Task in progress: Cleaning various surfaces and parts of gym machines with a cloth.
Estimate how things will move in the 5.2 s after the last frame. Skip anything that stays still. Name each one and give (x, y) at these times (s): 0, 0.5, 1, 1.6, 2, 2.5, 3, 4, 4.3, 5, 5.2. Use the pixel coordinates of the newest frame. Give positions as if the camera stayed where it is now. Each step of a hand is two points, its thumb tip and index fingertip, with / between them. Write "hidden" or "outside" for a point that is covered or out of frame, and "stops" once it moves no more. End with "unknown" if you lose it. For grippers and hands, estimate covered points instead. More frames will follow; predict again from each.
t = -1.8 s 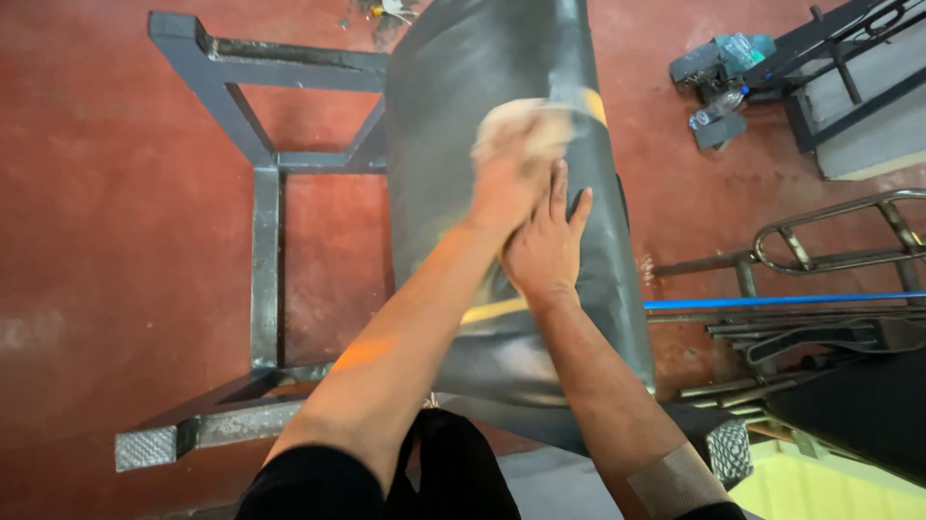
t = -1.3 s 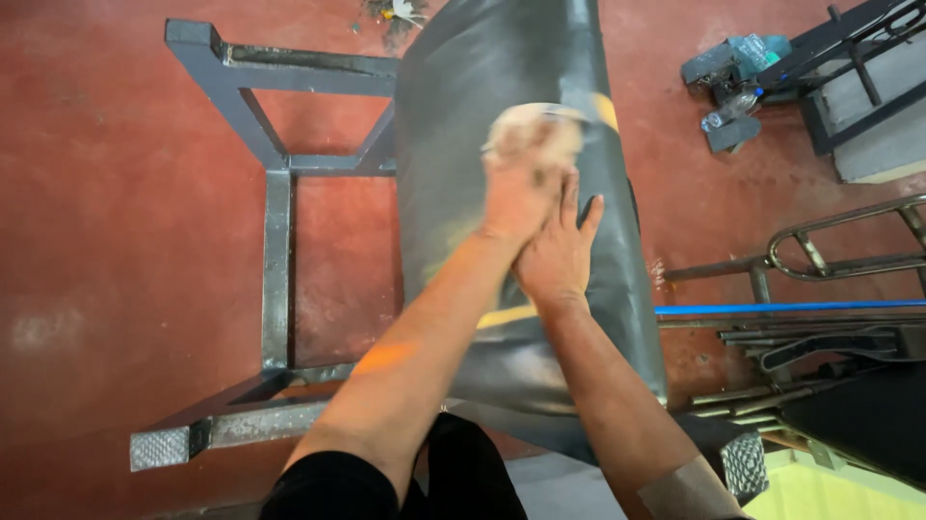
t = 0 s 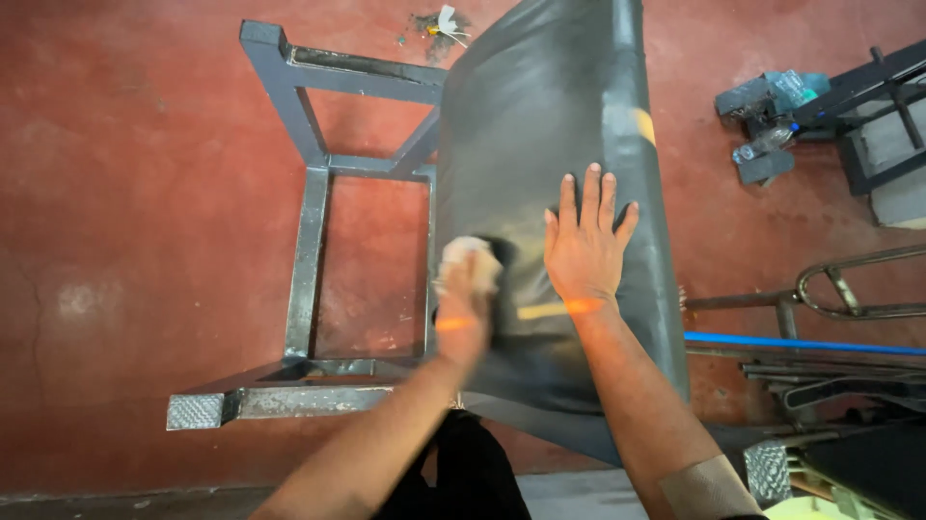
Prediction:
beige cleaning cloth: (469, 269) (524, 300) (516, 332) (577, 336) (522, 329) (524, 309) (525, 304) (518, 277) (443, 295) (519, 240) (485, 235)
left hand: (483, 283)/(474, 250) (532, 343)/(535, 296) (525, 377)/(528, 335) (571, 381)/(603, 341) (514, 375)/(541, 335) (523, 355)/(543, 315) (528, 353)/(541, 310) (535, 316)/(534, 268) (458, 298)/(443, 278) (550, 273)/(537, 227) (497, 260)/(488, 221)
right hand: (548, 212)/(569, 174) (550, 211)/(570, 174) (560, 215)/(560, 181) (557, 209)/(568, 167) (554, 212)/(569, 170) (542, 217)/(580, 169) (556, 223)/(586, 168) (540, 226)/(581, 173) (535, 236)/(587, 174) (557, 212)/(577, 174) (565, 206)/(577, 169)

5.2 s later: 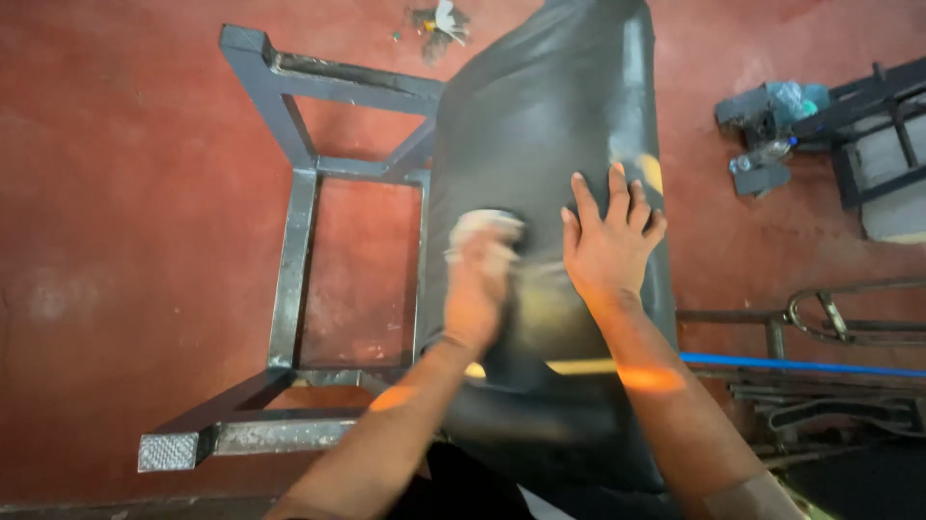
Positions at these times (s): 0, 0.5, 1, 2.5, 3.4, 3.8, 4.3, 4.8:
beige cleaning cloth: (485, 240) (492, 205) (510, 171) (464, 164) (541, 91) (566, 72) (449, 123) (464, 204)
left hand: (496, 265)/(488, 225) (509, 228)/(497, 187) (517, 206)/(520, 170) (483, 173)/(461, 150) (561, 120)/(558, 82) (593, 103)/(586, 63) (467, 130)/(444, 111) (484, 222)/(466, 193)
right hand: (567, 212)/(579, 175) (572, 213)/(584, 175) (570, 219)/(578, 185) (565, 200)/(587, 152) (558, 200)/(591, 146) (560, 195)/(594, 144) (559, 199)/(593, 147) (576, 192)/(595, 154)

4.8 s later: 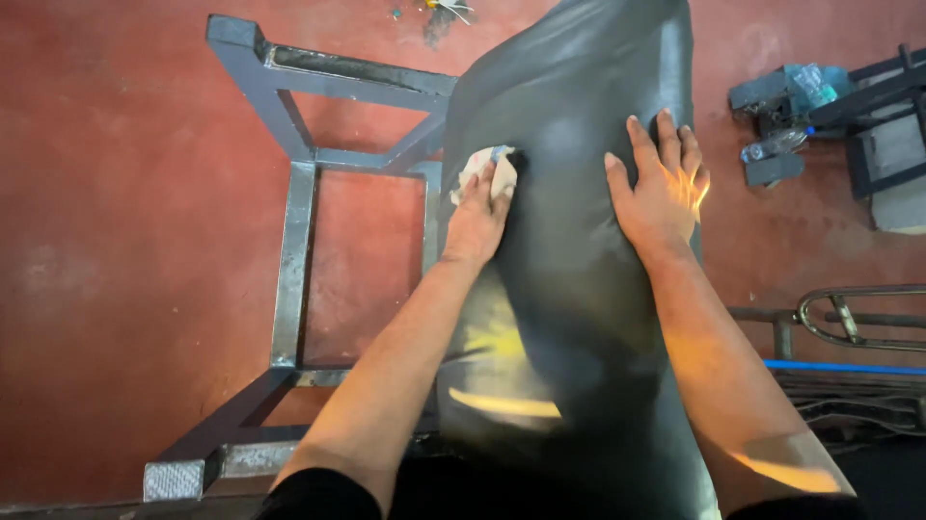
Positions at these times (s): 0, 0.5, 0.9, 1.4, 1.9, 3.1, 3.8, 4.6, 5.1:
beige cleaning cloth: (486, 173) (501, 277) (550, 305) (554, 333) (544, 298) (604, 328) (504, 325) (484, 342) (517, 289)
left hand: (507, 193)/(489, 162) (513, 327)/(523, 273) (561, 345)/(559, 299) (568, 373)/(553, 318) (567, 347)/(566, 292) (608, 376)/(603, 321) (522, 355)/(506, 316) (504, 344)/(501, 315) (544, 308)/(523, 264)
right hand: (609, 163)/(633, 121) (597, 177)/(624, 126) (571, 207)/(593, 139) (566, 224)/(569, 151) (592, 265)/(572, 187) (588, 236)/(587, 205) stops

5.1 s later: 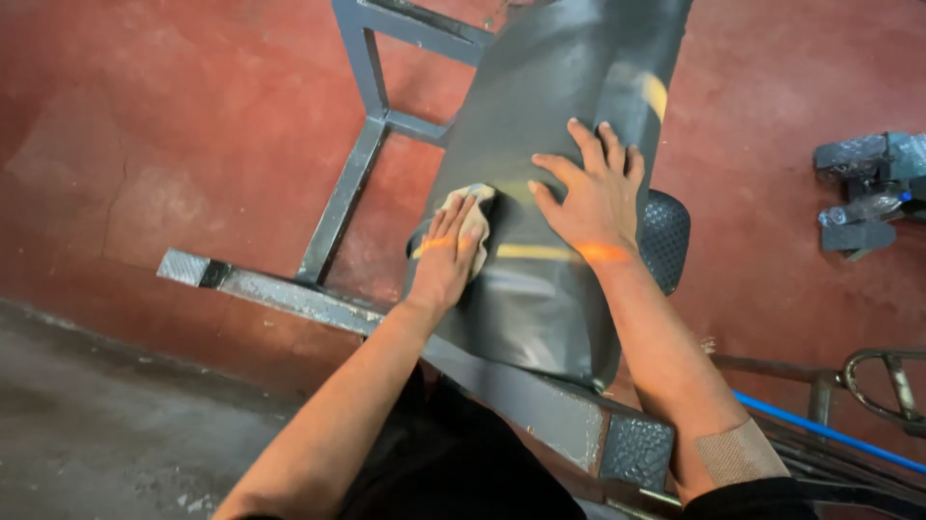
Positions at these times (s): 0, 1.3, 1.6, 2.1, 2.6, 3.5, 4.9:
beige cleaning cloth: (466, 224) (488, 174) (523, 243) (545, 256) (532, 264) (543, 240) (564, 222)
left hand: (485, 245)/(477, 205) (481, 182)/(481, 157) (559, 293)/(561, 237) (573, 317)/(594, 270) (553, 323)/(575, 276) (570, 296)/(581, 245) (528, 284)/(536, 263)
right hand: (537, 188)/(541, 161) (557, 178)/(565, 150) (566, 175)/(567, 160) (573, 169)/(575, 157) (584, 166)/(582, 158) (584, 181)/(582, 168) (543, 252)/(551, 200)

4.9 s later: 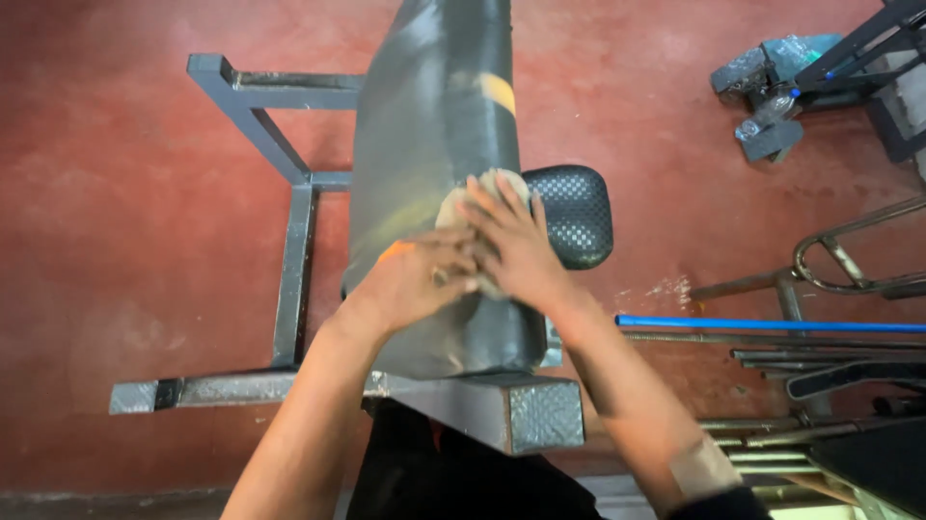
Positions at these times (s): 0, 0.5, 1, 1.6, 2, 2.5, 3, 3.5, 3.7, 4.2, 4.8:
beige cleaning cloth: (480, 220) (503, 192) (522, 219) (520, 225) (519, 229) (518, 233) (499, 176) (464, 143) (471, 140) (469, 153) (466, 150)
left hand: (467, 284)/(468, 264) (529, 248)/(522, 188) (530, 243)/(525, 198) (532, 262)/(527, 217) (535, 274)/(523, 211) (539, 246)/(522, 187) (550, 246)/(516, 176) (539, 232)/(494, 171) (538, 229)/(498, 175) (534, 230)/(482, 175) (533, 226)/(484, 170)
right hand: (474, 253)/(461, 205) (475, 230)/(480, 169) (495, 262)/(491, 208) (489, 268)/(494, 214) (511, 263)/(516, 212) (525, 250)/(531, 212) (503, 197)/(514, 165) (465, 164)/(474, 118) (478, 142)/(484, 127) (477, 156)/(488, 129) (464, 173)/(468, 130)

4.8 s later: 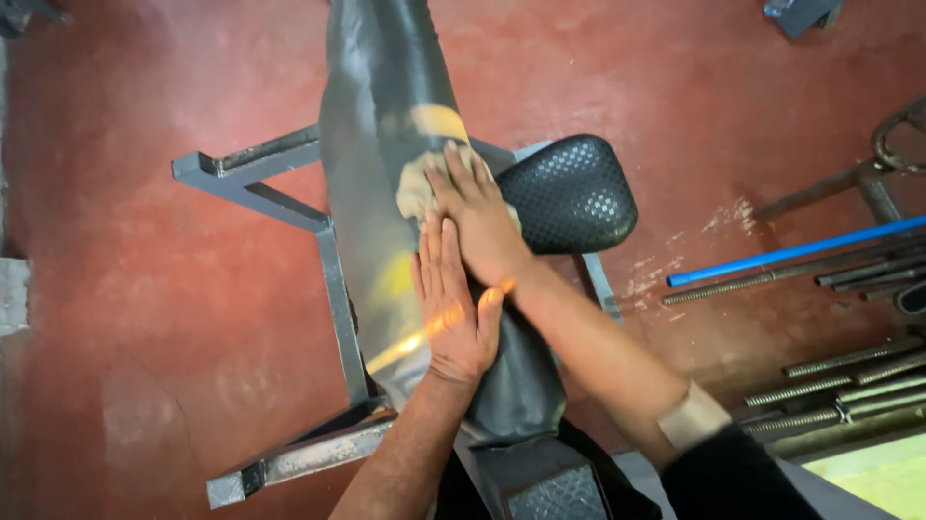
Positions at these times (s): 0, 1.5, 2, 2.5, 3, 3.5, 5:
beige cleaning cloth: (438, 188) (505, 276) (507, 304) (470, 303) (430, 290) (386, 359) (381, 298)
left hand: (501, 287)/(443, 226) (460, 304)/(429, 236) (463, 307)/(462, 259) (419, 352)/(387, 283) (461, 356)/(437, 257) (402, 412)/(388, 348) (402, 332)/(381, 288)
right hand: (442, 211)/(435, 167) (498, 316)/(471, 271) (497, 347)/(475, 307) (437, 323)/(421, 285) (490, 291)/(484, 267) (437, 272)/(453, 241) (393, 296)/(383, 272)

